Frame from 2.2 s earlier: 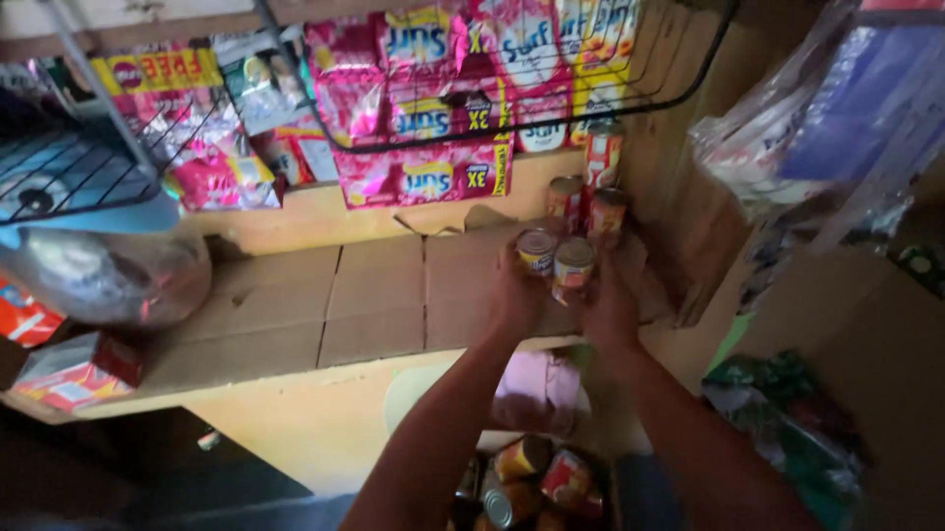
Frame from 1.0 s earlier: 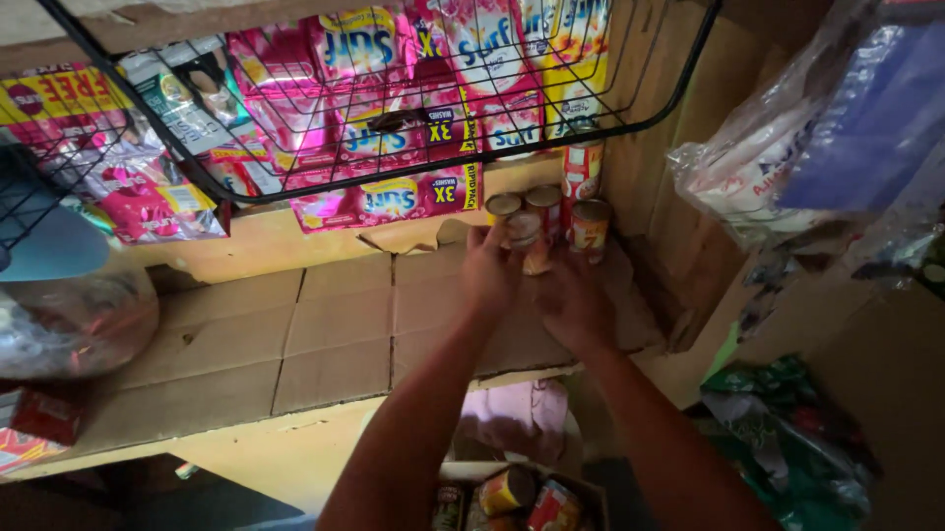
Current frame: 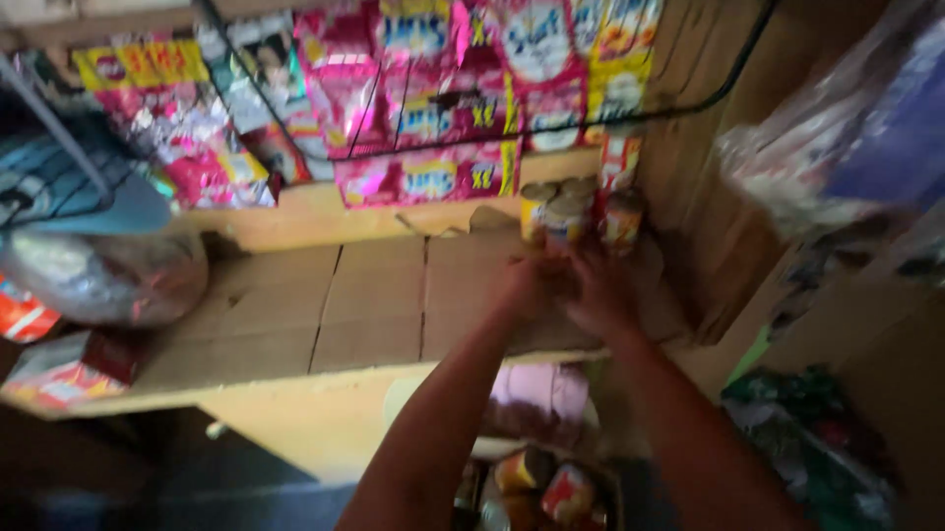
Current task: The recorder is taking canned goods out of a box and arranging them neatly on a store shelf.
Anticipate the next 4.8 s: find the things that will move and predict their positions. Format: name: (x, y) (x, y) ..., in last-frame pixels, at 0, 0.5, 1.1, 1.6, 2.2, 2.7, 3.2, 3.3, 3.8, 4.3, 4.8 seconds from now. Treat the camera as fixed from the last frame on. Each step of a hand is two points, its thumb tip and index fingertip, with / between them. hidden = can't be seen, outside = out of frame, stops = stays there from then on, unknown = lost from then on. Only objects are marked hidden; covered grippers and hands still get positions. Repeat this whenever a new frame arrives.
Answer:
yellow can: hidden hidden (431, 475) (438, 453) (543, 284) (568, 262) (580, 225) (581, 217) (589, 223) stops
yellow and white can: hidden (513, 461) (519, 454) (496, 477) (627, 329) (634, 281) (629, 268) (625, 261) (611, 251) (603, 272) (623, 235)
left hand: (557, 271)/(557, 268) (489, 437)/(497, 426) (422, 508)/(412, 469) (444, 479)/(426, 453) (550, 301)/(529, 251) (580, 281)/(555, 232) (586, 250)/(565, 243) (580, 247)/(572, 244) (611, 254)/(590, 229) (560, 235)/(558, 247) (611, 258)/(603, 217)
right hand: (561, 294)/(561, 244) (548, 392)/(547, 360) (528, 526)/(509, 471) (496, 495)/(512, 453) (620, 329)/(648, 307) (612, 288)/(637, 249) (600, 297)/(632, 259) (600, 295)/(641, 256) (595, 305)/(624, 255) (592, 300)/(631, 261) (589, 249)/(625, 220)

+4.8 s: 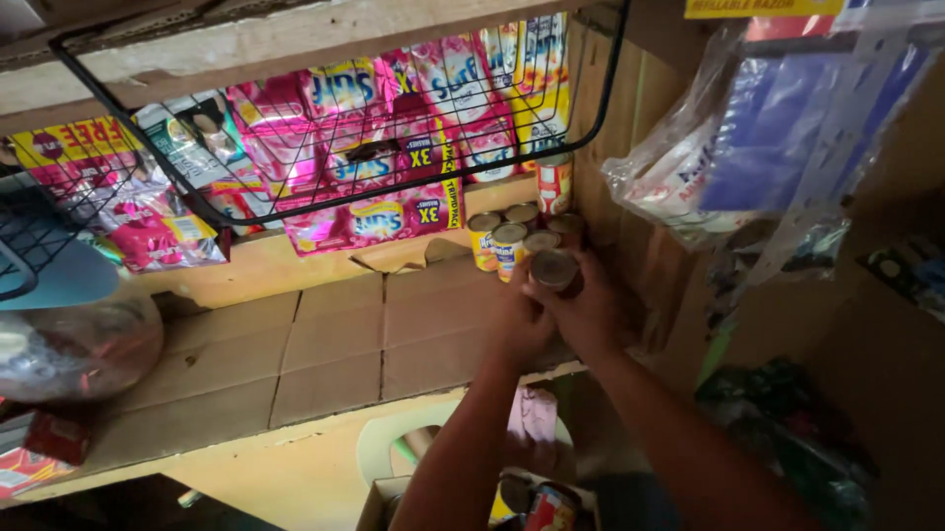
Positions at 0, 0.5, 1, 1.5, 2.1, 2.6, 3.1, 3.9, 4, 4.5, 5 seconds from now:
yellow and white can: (552, 276) (471, 266) (449, 249) stops
yellow Argentina can: hidden hidden hidden hidden hidden outside (386, 505) (436, 325) (442, 324) (453, 310) (445, 311)
yellow Argentina can: hidden (497, 500) (497, 500) (484, 499) (472, 499) (468, 505) (449, 473) (521, 307) (523, 300) (524, 307) (524, 308)
left hand: (551, 295)/(540, 255) (494, 268)/(449, 260) (472, 274)/(441, 258) (479, 455)/(480, 428) outside outside (392, 500)/(365, 462) (417, 309)/(418, 310) (435, 307)/(419, 296) (478, 324)/(430, 278) (443, 315)/(434, 281)
right hand: (529, 287)/(563, 255) (523, 330)/(518, 291) (512, 321)/(514, 308) (513, 377)/(511, 361) (499, 523)/(479, 473) (494, 495)/(484, 474) (472, 477)/(474, 429) (515, 294)/(538, 248) (516, 308)/(537, 265) (514, 333)/(531, 287) (517, 333)/(532, 298)

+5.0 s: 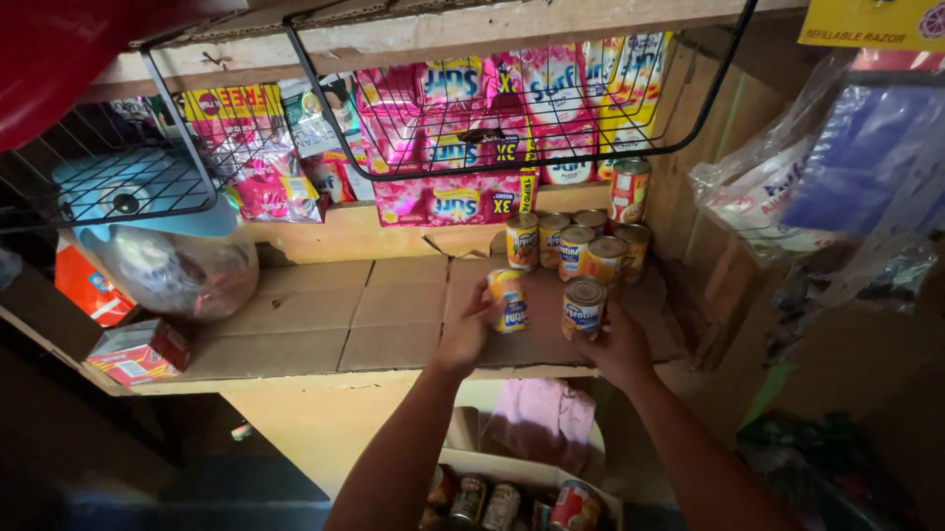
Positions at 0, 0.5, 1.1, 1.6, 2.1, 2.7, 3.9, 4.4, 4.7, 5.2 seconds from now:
yellow Argentina can: (508, 299) (521, 313) (548, 255) (574, 184) (573, 193) (563, 205) stops
yellow Argentina can: (583, 308) (584, 307) (608, 268) (610, 197) (607, 198) (599, 210) stops
yellow Argentina can: hidden hidden hidden hidden hidden hidden outside outside (504, 483) (545, 292)
yellow Argentina can: hidden hidden hidden hidden hidden hidden outside outside (576, 458) (591, 310)
left hand: (503, 305)/(497, 273) (530, 299)/(517, 272) (558, 279)/(539, 256) (583, 208)/(556, 191) (571, 208)/(561, 208) (542, 332)/(537, 324) outside outside (505, 499)/(496, 463) (555, 295)/(543, 274)
right hand: (570, 333)/(588, 303) (570, 335)/(586, 302) (583, 296)/(617, 257) (589, 222)/(620, 182) (602, 215)/(617, 206) (588, 324)/(589, 315) outside outside (604, 454)/(572, 460) (596, 310)/(588, 294)

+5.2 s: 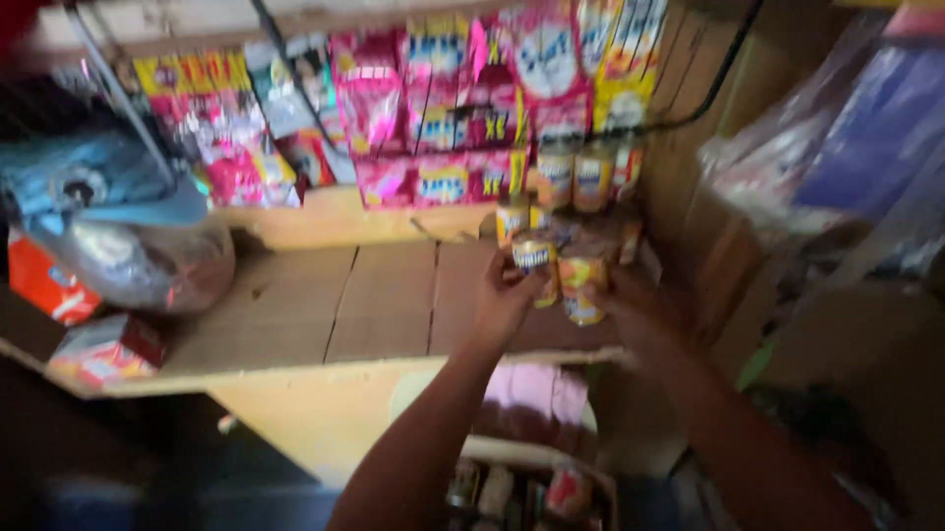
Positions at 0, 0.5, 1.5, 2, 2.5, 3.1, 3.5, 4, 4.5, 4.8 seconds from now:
yellow Argentina can: (534, 270) (534, 276) (546, 277) (567, 245) (573, 193) (580, 190) (581, 201) stops
yellow Argentina can: (582, 288) (568, 304) (617, 301) (641, 263) (621, 195) (621, 195) (623, 205) stops
left hand: (545, 273)/(532, 251) (546, 296)/(522, 265) (553, 305)/(535, 278) (587, 276)/(563, 247) (585, 220)/(553, 193) (582, 217)/(557, 184) (568, 247)/(546, 221) (529, 441)/(530, 425) outside outside
right hand: (587, 288)/(579, 271) (559, 338)/(584, 285) (597, 324)/(616, 293) (616, 293)/(638, 265) (610, 226)/(649, 179) (610, 228)/(646, 201) (619, 262)/(648, 237) (538, 437)/(544, 413) outside outside

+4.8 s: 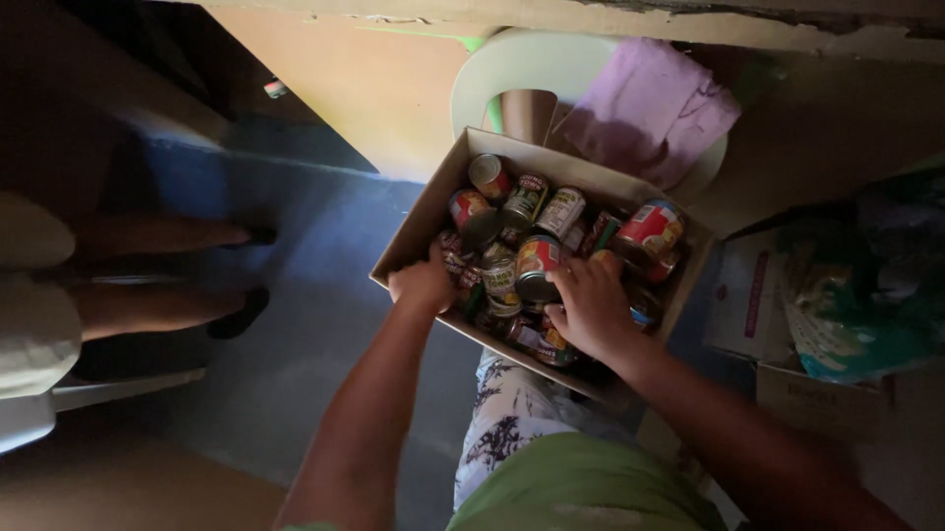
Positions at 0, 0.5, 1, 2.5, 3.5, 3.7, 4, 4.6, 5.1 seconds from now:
yellow Argentina can: hidden (534, 244) (703, 269) outside outside outside stops
yellow Argentina can: (604, 264) (604, 264) (604, 264) outside outside outside stops
wide red can: (537, 267) (537, 267) (537, 267) (537, 267) (537, 267) (537, 267) (537, 267) (566, 265) (539, 296)
wide red can: (650, 232) (650, 232) (650, 232) (650, 232) (650, 232) (650, 232) (650, 232) (656, 229) (614, 238)
left hand: (458, 291)/(435, 248) (523, 249)/(513, 230) (600, 291)/(581, 259) (791, 12)/outside outside outside (668, 144)/(684, 123) (584, 288)/(557, 245) (548, 309)/(522, 274)
right hand: (550, 310)/(552, 277) (570, 271)/(568, 242) (689, 255)/(674, 250) outside outside outside (729, 130)/(736, 116) (635, 244)/(671, 212) (597, 250)/(644, 214)

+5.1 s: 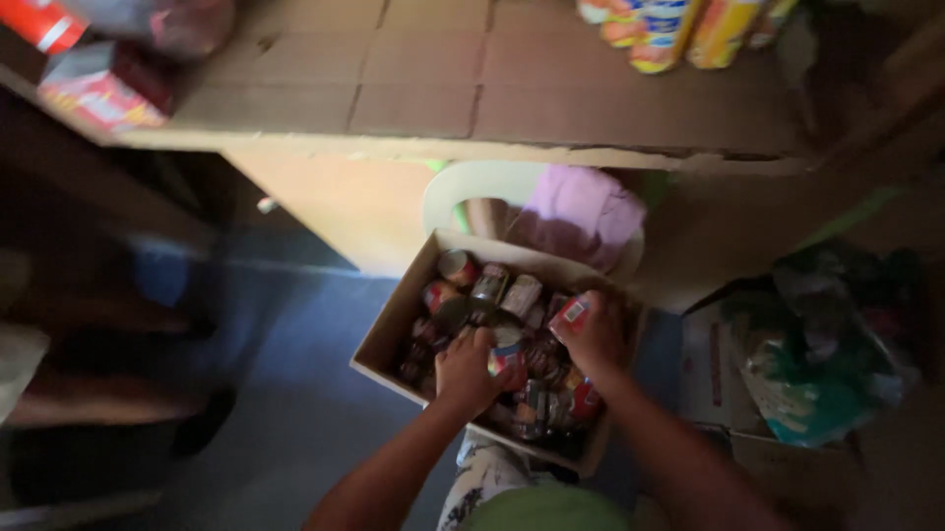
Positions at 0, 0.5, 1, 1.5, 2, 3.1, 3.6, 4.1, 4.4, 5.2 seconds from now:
red and orange can: (458, 267) (458, 267) (478, 263) (532, 206) (773, 84) hidden hidden hidden outside outside
wide red can: (506, 363) (516, 361) (516, 361) (516, 361) (516, 361) (516, 361) (524, 369) (514, 344) (511, 200) (517, 8)
wide red can: (573, 316) (563, 331) hidden hidden hidden (574, 344) (571, 350) (572, 338) (611, 216) (603, 48)
left hand: (514, 374)/(490, 343) (514, 315)/(490, 296) (487, 265)/(465, 251) (552, 225)/(534, 175) (724, 134)/(743, 99) (556, 311)/(553, 282) (523, 395)/(527, 327) (518, 374)/(525, 322) (520, 248)/(518, 161) (547, 56)/outside
right hand: (554, 322)/(591, 291) (553, 344)/(570, 302) (534, 340)/(544, 305) (528, 235)/(563, 190) (738, 108)/(797, 89) (585, 319)/(598, 286) (573, 360)/(592, 321) (563, 347)/(596, 309) (606, 240)/(643, 191) (567, 92)/(633, 20)

